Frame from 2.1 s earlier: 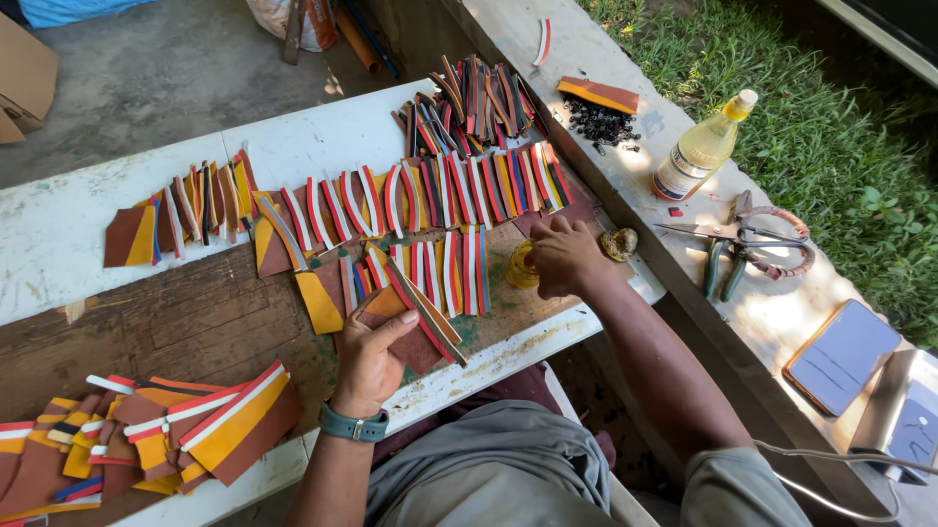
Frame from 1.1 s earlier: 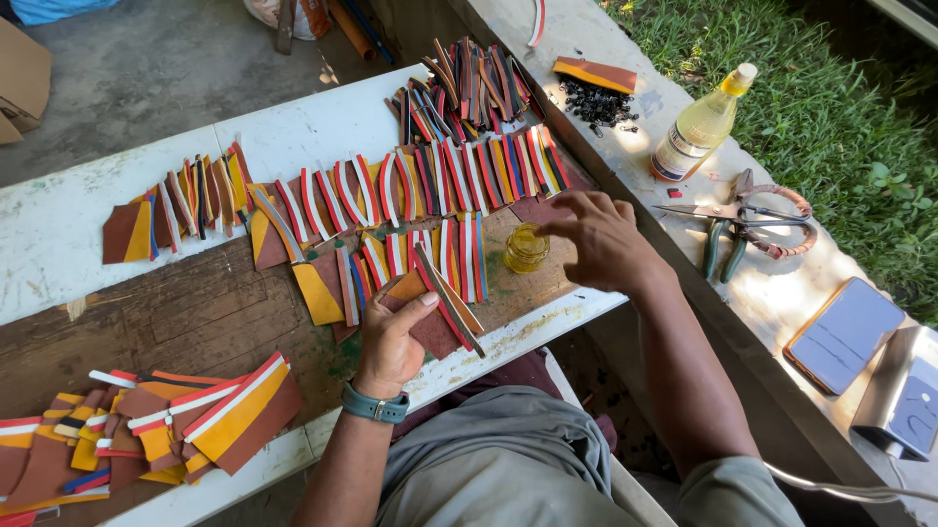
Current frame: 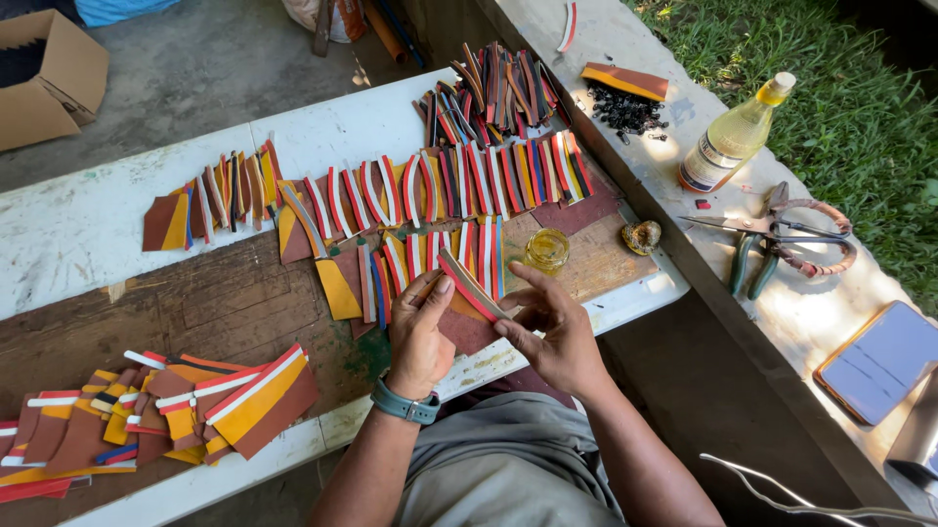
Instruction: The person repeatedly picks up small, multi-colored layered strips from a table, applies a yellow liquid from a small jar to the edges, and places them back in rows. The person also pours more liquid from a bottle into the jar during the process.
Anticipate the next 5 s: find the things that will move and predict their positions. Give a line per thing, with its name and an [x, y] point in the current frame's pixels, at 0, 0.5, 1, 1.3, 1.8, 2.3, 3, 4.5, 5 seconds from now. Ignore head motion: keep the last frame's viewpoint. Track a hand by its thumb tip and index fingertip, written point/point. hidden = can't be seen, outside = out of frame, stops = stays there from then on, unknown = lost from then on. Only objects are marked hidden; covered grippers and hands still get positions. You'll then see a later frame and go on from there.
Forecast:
brown layered piece with red and tan edge: [467, 305] [466, 317] [466, 368] [470, 366] [464, 369] [462, 365] [463, 362] [444, 344] [436, 343]
left hand: [449, 283]/[454, 269] [457, 296]/[456, 282] [454, 326]/[463, 308] [452, 324]/[461, 306] [450, 328]/[455, 308] [450, 324]/[454, 304] [446, 326]/[451, 309] [444, 337]/[452, 310] [439, 337]/[444, 310]
right hand: [500, 328]/[516, 264] [488, 331]/[501, 271] [505, 350]/[485, 293] [504, 363]/[478, 313] [494, 369]/[478, 309] [508, 378]/[482, 337] [487, 395]/[475, 331] [477, 384]/[460, 315] [495, 411]/[473, 344]

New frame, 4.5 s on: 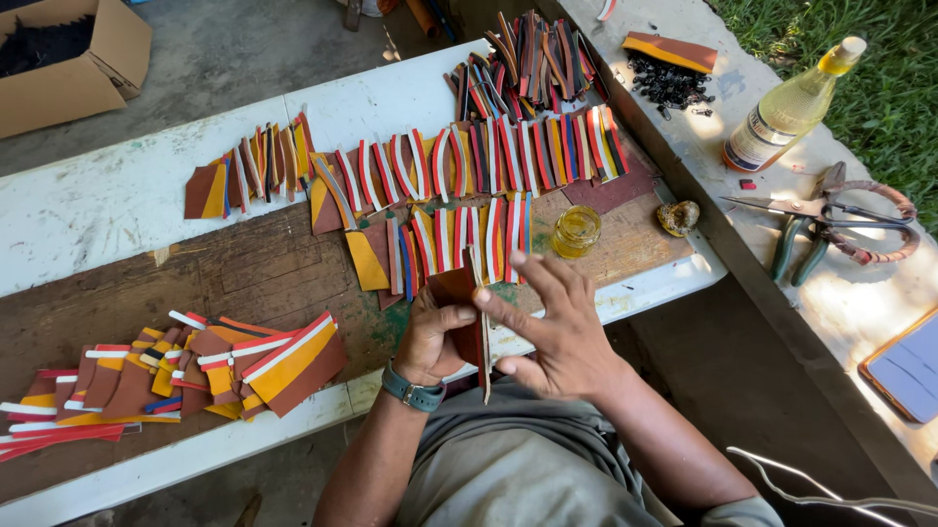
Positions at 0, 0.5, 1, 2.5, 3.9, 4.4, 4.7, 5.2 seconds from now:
brown layered piece with red and tan edge: [467, 316] [459, 315] [442, 294] [488, 290] [465, 261] [437, 260] [437, 258] [476, 268]
left hand: [467, 309]/[477, 283] [462, 309]/[468, 282] [441, 294]/[447, 268] [490, 287]/[497, 259] [485, 283]/[488, 249] [449, 283]/[444, 239] [451, 286]/[448, 246] [493, 291]/[497, 254]
right hand: [499, 356]/[485, 287] [517, 383]/[497, 317] [597, 260]/[581, 215] [544, 306]/[525, 261] [516, 342]/[529, 273] [608, 258]/[575, 229] [617, 260]/[590, 221] [546, 348]/[529, 287]

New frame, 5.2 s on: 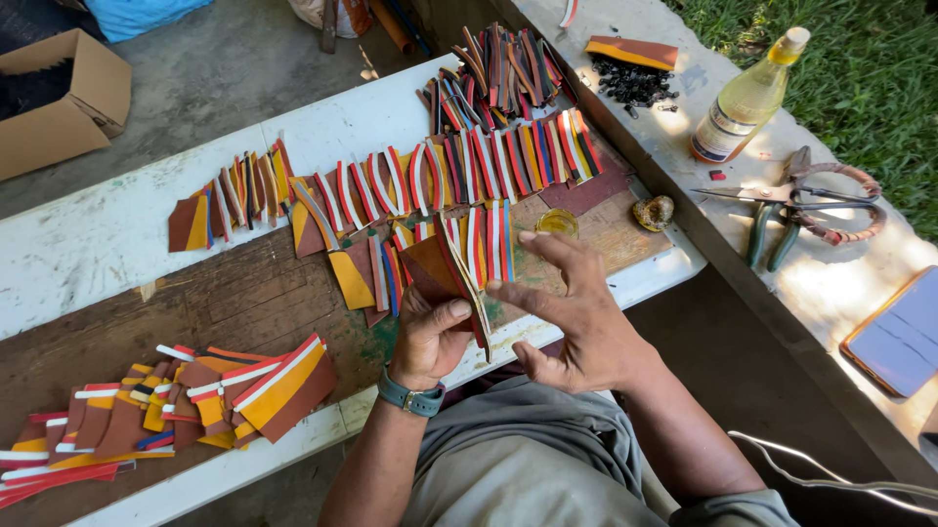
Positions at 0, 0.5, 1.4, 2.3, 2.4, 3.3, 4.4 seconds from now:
brown layered piece with red and tan edge: [447, 283] [443, 280] [419, 262] [439, 262] [452, 266] [447, 274] [453, 275]
left hand: [465, 303]/[466, 267] [458, 304]/[463, 270] [434, 283]/[428, 249] [452, 288]/[449, 250] [466, 290]/[466, 252] [459, 295]/[460, 261] [462, 301]/[465, 262]
right hand: [517, 356]/[495, 297] [506, 370]/[478, 306] [496, 358]/[498, 320] [579, 327]/[553, 278] [564, 357]/[537, 307] [524, 355]/[501, 318] [519, 377]/[486, 344]

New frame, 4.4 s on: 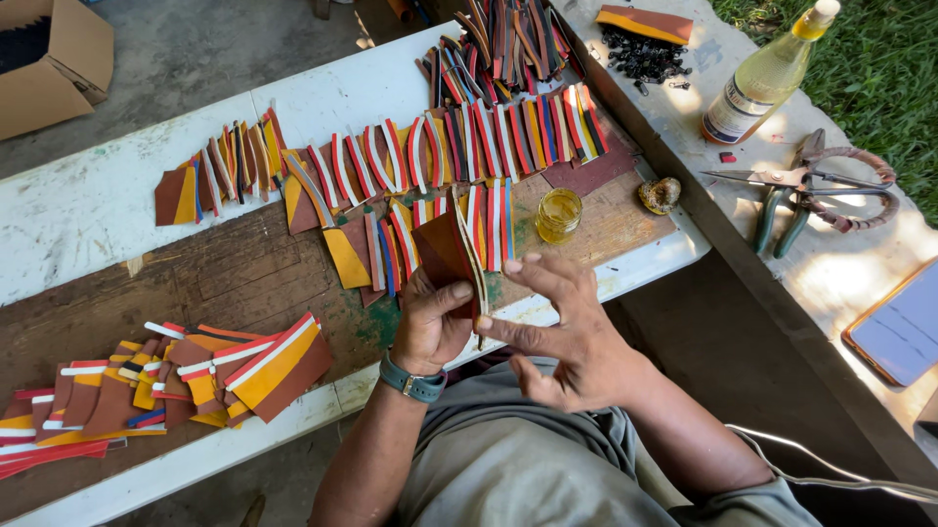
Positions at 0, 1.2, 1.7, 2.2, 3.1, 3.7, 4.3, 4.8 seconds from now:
brown layered piece with red and tan edge: [453, 262] [460, 304] [461, 310] [260, 278] [279, 222] [275, 230] stops
left hand: [463, 288]/[466, 248] [461, 327]/[472, 289] [461, 339]/[474, 296] [281, 286]/[283, 259] [284, 229]/[281, 221] [227, 224]/[207, 230] [214, 226]/[200, 215] [196, 223]/[192, 219]
right hand: [520, 368]/[487, 333] [517, 340]/[486, 311] [520, 283]/[495, 244] [557, 275]/[567, 219] [548, 281]/[563, 227] [503, 305]/[508, 249] [458, 318]/[455, 263] [463, 313]/[459, 259]

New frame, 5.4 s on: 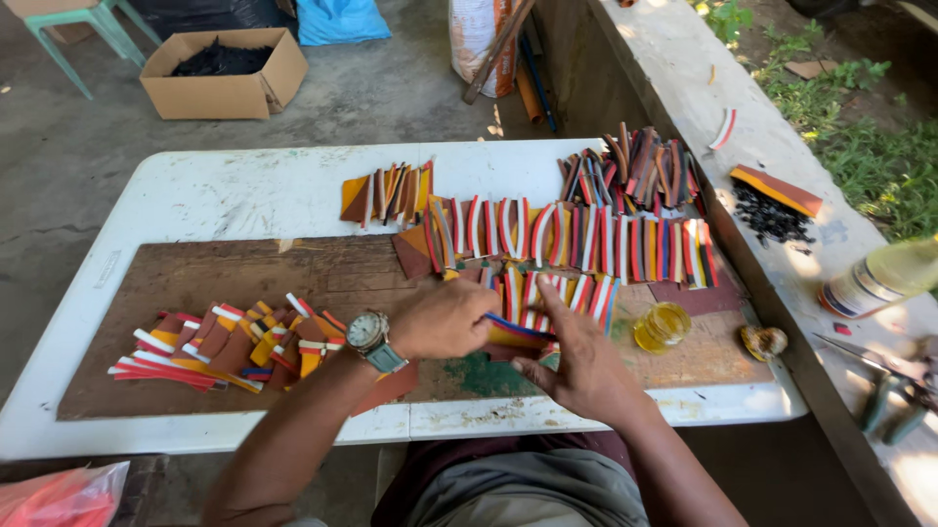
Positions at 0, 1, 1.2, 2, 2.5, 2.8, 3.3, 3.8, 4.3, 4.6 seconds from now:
brown and yellow piece with blue and red edge: [513, 335] [582, 362] [587, 377] [593, 364] [595, 362] [592, 365] [587, 363] [590, 387] [609, 379] [615, 389]
left hand: [486, 319]/[476, 318] [574, 345]/[567, 327] [580, 351]/[580, 340] [584, 338]/[571, 313] [575, 335]/[574, 319] [582, 338]/[580, 325] [576, 338]/[575, 326] [578, 353]/[577, 332] [603, 356]/[600, 335] [603, 357]/[600, 339]
right hand: [525, 359]/[553, 268] [604, 356]/[664, 307] [592, 361]/[643, 309] [607, 395]/[658, 332] [623, 392]/[658, 335] [691, 361]/[704, 314] [677, 358]/[664, 329] [710, 386]/[710, 337] [619, 375]/[661, 325] [618, 376]/[663, 319]

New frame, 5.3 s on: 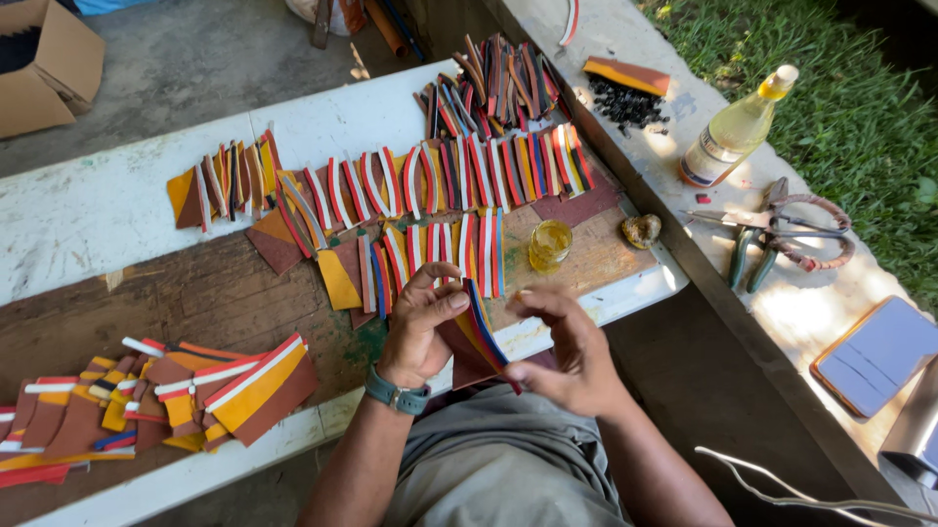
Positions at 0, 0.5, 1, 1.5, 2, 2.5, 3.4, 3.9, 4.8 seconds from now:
brown and yellow piece with blue and red edge: [475, 338] [480, 358] [478, 365] [471, 323] [470, 332] [462, 345] [453, 314] [426, 309] [471, 314]
left hand: [462, 297]/[456, 277] [467, 316]/[460, 297] [464, 319]/[448, 301] [463, 320]/[473, 288] [461, 314]/[474, 291] [458, 319]/[469, 301] [463, 309]/[468, 285] [435, 303]/[434, 270] [480, 308]/[485, 284]
right hand: [508, 369]/[520, 294] [516, 360]/[497, 306] [507, 380]/[491, 324] [494, 340]/[525, 262] [506, 378]/[498, 313] [503, 368]/[492, 310] [486, 349]/[503, 275] [566, 276]/[540, 246] [528, 363]/[511, 305]

